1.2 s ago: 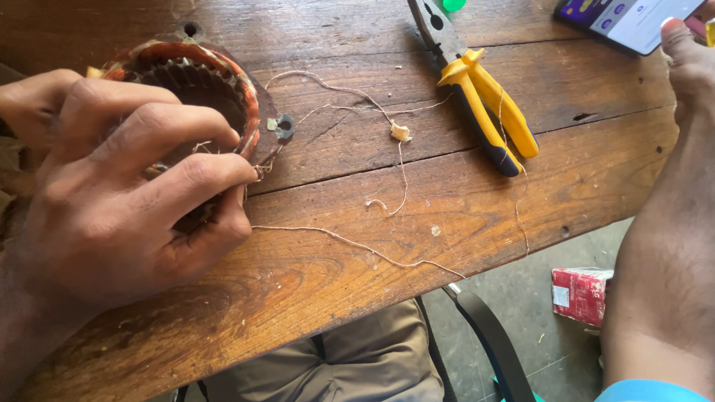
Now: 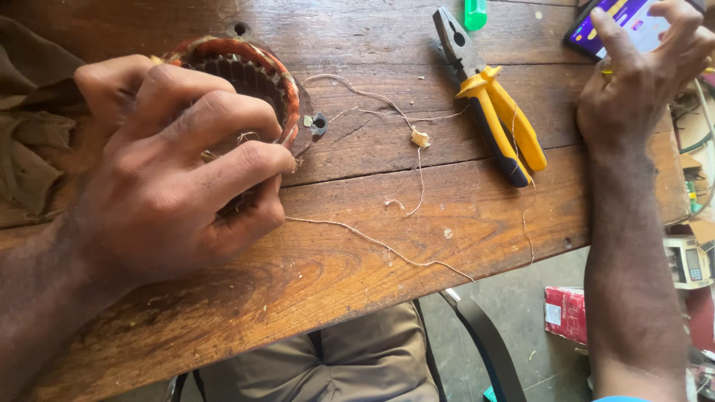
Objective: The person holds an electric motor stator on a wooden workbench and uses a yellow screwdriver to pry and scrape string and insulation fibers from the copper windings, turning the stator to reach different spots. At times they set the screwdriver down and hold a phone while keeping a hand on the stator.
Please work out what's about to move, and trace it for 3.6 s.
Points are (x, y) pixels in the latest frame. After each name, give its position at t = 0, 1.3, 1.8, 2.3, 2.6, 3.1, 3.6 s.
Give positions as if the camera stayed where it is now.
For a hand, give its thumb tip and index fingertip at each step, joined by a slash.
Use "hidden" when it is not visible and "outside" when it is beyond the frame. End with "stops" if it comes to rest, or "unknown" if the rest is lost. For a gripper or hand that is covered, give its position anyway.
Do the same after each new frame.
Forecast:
yellow screwdriver: (609, 73) (644, 82) (684, 83) (691, 88) (694, 87) stops
left hand: (280, 191)/(281, 169) (270, 190)/(267, 174) (267, 180)/(264, 163) (267, 172)/(251, 153) (261, 185)/(233, 152) (268, 173)/(255, 155) (263, 165)/(248, 154)
right hand: (625, 67)/(603, 34) (659, 73)/(639, 52) (684, 69)/(686, 52) (679, 74)/(692, 61) (677, 67)/(690, 61) (690, 65)/(691, 61) (694, 91)/(690, 75)

